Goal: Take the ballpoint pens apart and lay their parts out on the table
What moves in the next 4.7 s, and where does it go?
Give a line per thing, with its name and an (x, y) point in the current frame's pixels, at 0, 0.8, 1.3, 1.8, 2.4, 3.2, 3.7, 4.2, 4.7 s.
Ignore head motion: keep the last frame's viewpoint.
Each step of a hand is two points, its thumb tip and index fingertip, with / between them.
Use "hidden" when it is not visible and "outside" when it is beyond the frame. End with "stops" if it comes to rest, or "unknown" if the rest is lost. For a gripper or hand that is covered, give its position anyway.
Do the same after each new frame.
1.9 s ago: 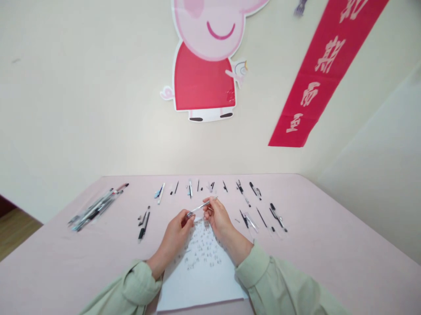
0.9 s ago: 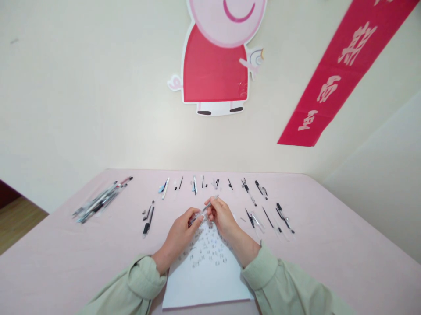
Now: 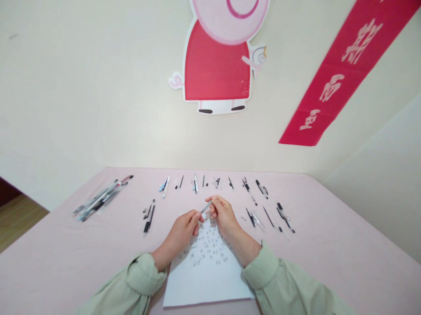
clear white pen barrel: (205, 208) (206, 208) (206, 207) (206, 208) (206, 207) (206, 207) (213, 204) (206, 207) (205, 210)
left hand: (201, 214)/(203, 223) (202, 214)/(200, 224) (200, 211)/(201, 223) (199, 211)/(201, 223) (201, 212)/(200, 221) (199, 210)/(202, 222) (199, 215)/(199, 221) (198, 212)/(196, 217) (198, 211)/(197, 217)
right hand: (213, 197)/(207, 201) (213, 197)/(207, 200) (213, 197)/(204, 200) (214, 196)/(205, 199) (213, 196)/(205, 198) (213, 196)/(205, 198) (222, 192)/(215, 192) (206, 200)/(201, 204) (208, 200)/(207, 206)

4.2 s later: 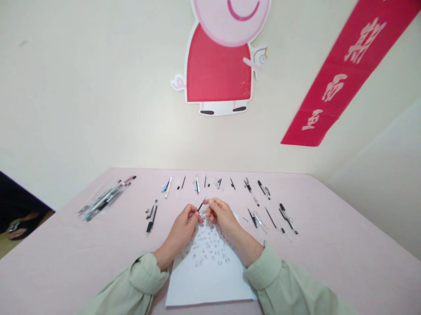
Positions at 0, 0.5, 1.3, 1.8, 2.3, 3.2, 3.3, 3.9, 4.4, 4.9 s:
clear white pen barrel: (208, 208) (207, 210) (207, 213) (206, 220) (198, 218) (183, 209) (179, 209) (172, 217) stops
thin black ink refill: (201, 206) (200, 205) (201, 210) (207, 213) (198, 217) (185, 209) (181, 209) (178, 214) stops
left hand: (200, 213)/(198, 217) (200, 212)/(199, 217) (204, 216)/(204, 223) (192, 208)/(191, 212) (194, 214)/(190, 213) (184, 209)/(185, 207) (181, 209)/(182, 207) (159, 224)/(166, 219) (162, 210)/(166, 204) (166, 212)/(168, 212)
right hand: (208, 201)/(203, 205) (210, 201)/(209, 207) (207, 202)/(207, 207) (208, 205)/(210, 210) (204, 216)/(199, 216) (202, 219)/(195, 216) stops

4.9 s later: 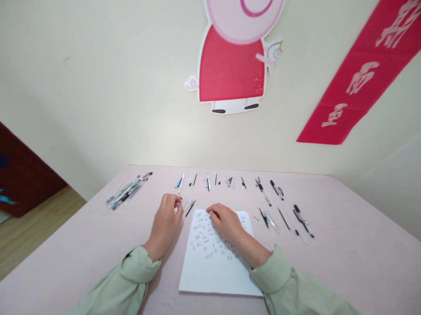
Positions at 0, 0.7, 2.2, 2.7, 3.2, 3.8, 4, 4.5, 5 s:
clear pen with black grip: hidden hidden hidden hidden (146, 179) (223, 203) (226, 201) stops
pen cap with black clip: hidden hidden hidden hidden (138, 189) (215, 210) stops
left hand: (179, 205)/(181, 205) (190, 209)/(193, 203) (132, 194)/(130, 192) (132, 194)/(125, 195) (144, 189)/(141, 188) (219, 214)/(217, 214) (219, 214)/(217, 219) stops

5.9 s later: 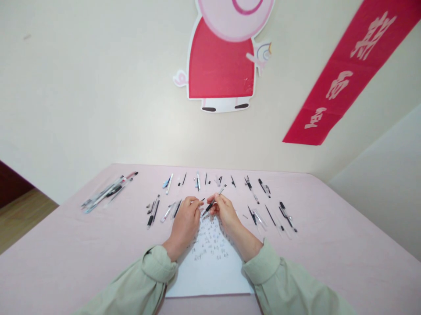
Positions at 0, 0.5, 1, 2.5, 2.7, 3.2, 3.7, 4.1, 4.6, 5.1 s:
clear pen with black grip: (214, 200) (216, 199) (216, 199) (235, 190) (235, 189) (214, 203) (221, 204) (207, 213) stops
left hand: (197, 209)/(204, 207) (206, 211)/(204, 218) (207, 212)/(204, 216) (198, 205)/(198, 213) (195, 204)/(196, 210) (203, 209)/(203, 214) (200, 210)/(201, 212) (195, 210)/(199, 200) (195, 211)/(201, 205) (197, 210)/(202, 205)
right hand: (214, 194)/(210, 201) (218, 193)/(211, 200) (218, 192)/(210, 199) (241, 187)/(233, 187) (242, 185)/(236, 186) (211, 196)/(208, 201) (218, 196)/(217, 202) (211, 204)/(212, 207) (205, 210)/(208, 214) (210, 206)/(207, 205)

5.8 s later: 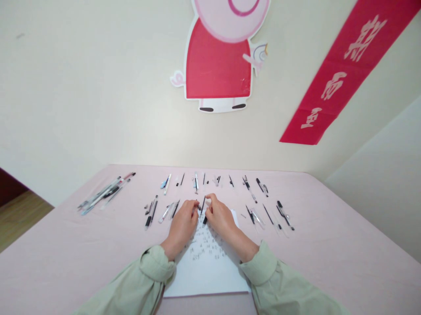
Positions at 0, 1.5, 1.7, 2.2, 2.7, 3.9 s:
left hand: (195, 211)/(200, 206) (193, 201)/(196, 198) (194, 200)/(198, 197) (197, 198)/(198, 198) (195, 202)/(199, 202) (143, 196)/(140, 197)

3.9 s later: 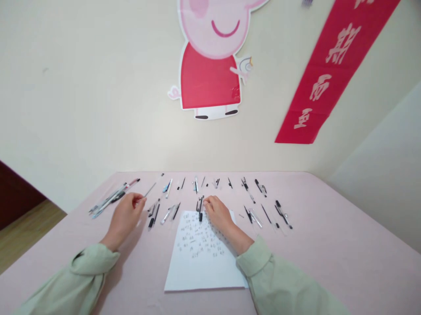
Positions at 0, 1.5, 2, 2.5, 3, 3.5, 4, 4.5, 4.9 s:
slim translucent grey pen: (149, 191) (211, 197) (220, 195) (214, 202) (218, 200) (221, 203) stops
left hand: (146, 199)/(143, 200) (212, 209)/(218, 219) (215, 210)/(216, 215) (213, 209)/(213, 213) (215, 212)/(214, 218) (219, 217)/(216, 224) (219, 215)/(220, 227) (219, 211)/(217, 219) (217, 209)/(219, 221)
right hand: (207, 203)/(204, 206) (207, 195)/(200, 210) (223, 184)/(214, 193) (217, 188)/(208, 197) (228, 178)/(224, 181) (227, 180)/(228, 185) (225, 180)/(224, 184) (223, 182)/(220, 184) (222, 182)/(219, 185)

